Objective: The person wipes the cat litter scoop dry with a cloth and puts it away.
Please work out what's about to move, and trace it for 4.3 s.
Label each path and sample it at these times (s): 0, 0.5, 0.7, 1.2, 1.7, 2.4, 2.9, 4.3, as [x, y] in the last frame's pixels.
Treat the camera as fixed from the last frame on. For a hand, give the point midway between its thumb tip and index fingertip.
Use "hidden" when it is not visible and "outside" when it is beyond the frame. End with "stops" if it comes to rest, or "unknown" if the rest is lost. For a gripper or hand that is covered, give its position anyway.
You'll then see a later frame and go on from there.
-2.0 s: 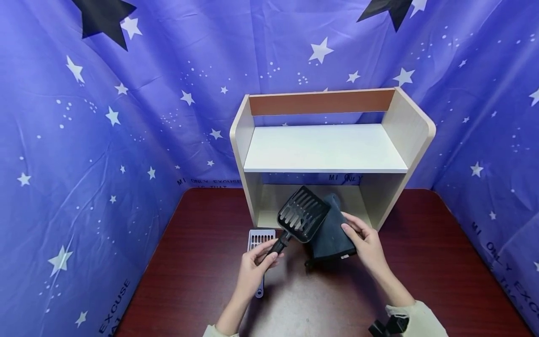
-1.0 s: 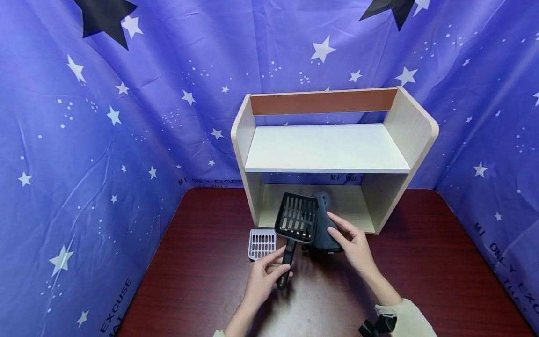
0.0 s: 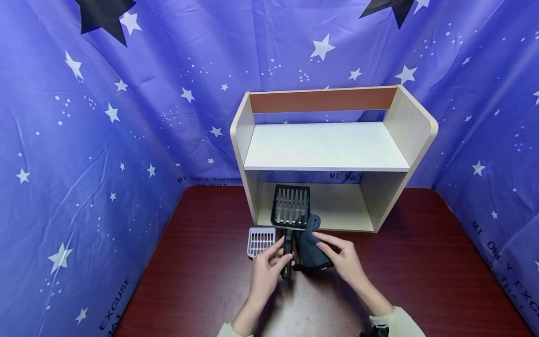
black litter scoop: [291, 215] [298, 220] [294, 218] [296, 228] [299, 232] [291, 225] [292, 223] [292, 214]
dark gray cloth: [313, 248] [313, 258] [312, 259] [328, 249] [331, 239] [318, 252] [313, 258] [319, 263]
left hand: [292, 248] [297, 252] [292, 250] [291, 258] [295, 264] [291, 256] [293, 255] [291, 247]
right hand: [320, 240] [315, 250] [320, 250] [342, 235] [340, 226] [327, 244] [321, 250] [332, 253]

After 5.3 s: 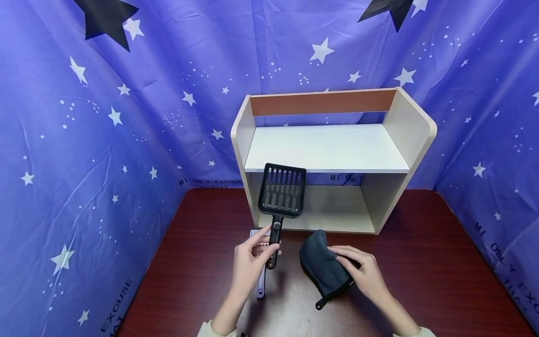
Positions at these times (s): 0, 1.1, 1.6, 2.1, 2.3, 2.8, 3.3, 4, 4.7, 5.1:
black litter scoop: [280, 200] [270, 176] [266, 162] [264, 150] [266, 146] [268, 141] stops
left hand: [280, 235] [270, 211] [267, 196] [267, 182] [268, 177] [268, 162] [266, 155] [266, 164] [262, 179] [260, 196]

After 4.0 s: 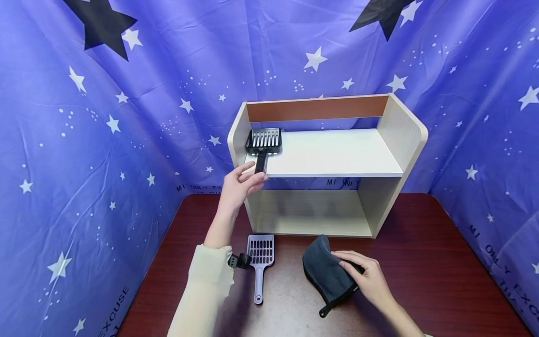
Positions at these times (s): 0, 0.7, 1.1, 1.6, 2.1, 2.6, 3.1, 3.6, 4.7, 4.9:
lavender litter scoop: [260, 256] [260, 256] [260, 256] [260, 256] [260, 256] [260, 256] [260, 256] [262, 253] [295, 254] [298, 257]
dark gray cloth: [327, 271] [328, 271] [329, 271] [329, 270] [329, 271] [328, 271] [328, 271] [329, 271] [322, 284] [322, 280]
left hand: [263, 168] [258, 183] [257, 200] [254, 230] [255, 263] [258, 279] [261, 285] [260, 281] [272, 275] [273, 277]
right hand: [341, 259] [343, 259] [343, 259] [344, 260] [343, 260] [343, 259] [342, 259] [342, 259] [327, 268] [328, 260]

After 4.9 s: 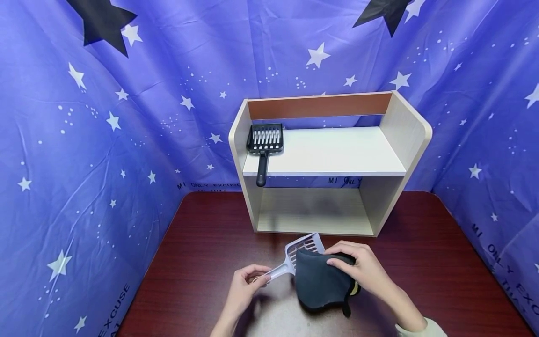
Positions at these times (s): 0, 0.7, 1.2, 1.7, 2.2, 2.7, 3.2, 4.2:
lavender litter scoop: [300, 256] [310, 259] [314, 259] [309, 259] [305, 259] [303, 258] [309, 258] [316, 258]
dark gray cloth: [323, 280] [324, 274] [326, 274] [327, 274] [335, 267] [335, 266] [331, 269] [329, 271]
left hand: [274, 276] [286, 277] [290, 278] [285, 277] [279, 275] [277, 273] [285, 274] [294, 276]
right hand: [330, 260] [328, 249] [333, 249] [339, 247] [350, 244] [349, 246] [342, 249] [338, 248]

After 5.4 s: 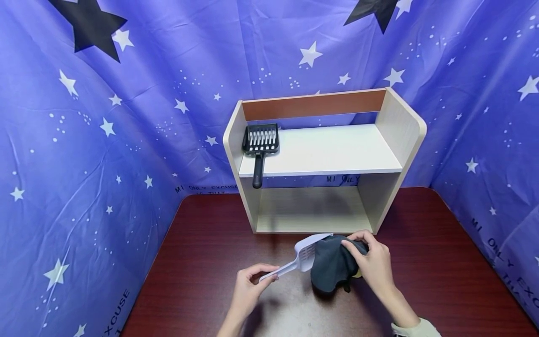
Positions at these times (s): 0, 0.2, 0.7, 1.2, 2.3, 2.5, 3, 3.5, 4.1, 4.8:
lavender litter scoop: [306, 256] [302, 256] [294, 255] [303, 265] [308, 273] [307, 272] [307, 269] [305, 265] [298, 259] [301, 259]
dark gray cloth: [334, 263] [338, 261] [347, 250] [339, 250] [312, 258] [311, 258] [311, 256] [312, 253] [322, 255] [331, 255]
left hand: [281, 275] [276, 274] [261, 265] [267, 268] [273, 269] [273, 268] [272, 265] [269, 263] stops
right hand: [352, 243] [357, 242] [365, 237] [354, 242] [324, 259] [325, 260] [325, 258] [329, 256] [335, 254] [342, 252]

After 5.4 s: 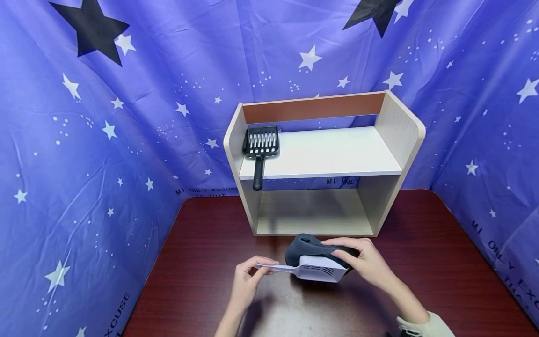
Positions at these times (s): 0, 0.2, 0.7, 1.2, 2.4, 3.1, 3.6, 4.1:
lavender litter scoop: [312, 269] [314, 270] [313, 271] [310, 269] [297, 259] [295, 255] [294, 254] [292, 251]
dark gray cloth: [318, 252] [315, 252] [309, 257] [310, 256] [330, 264] [334, 265] [335, 263] [338, 263]
left hand: [276, 266] [278, 267] [277, 266] [274, 264] [264, 260] [262, 259] stops
right hand: [332, 250] [328, 251] [325, 258] [328, 260] [341, 258] [345, 258] [347, 257] [350, 252]

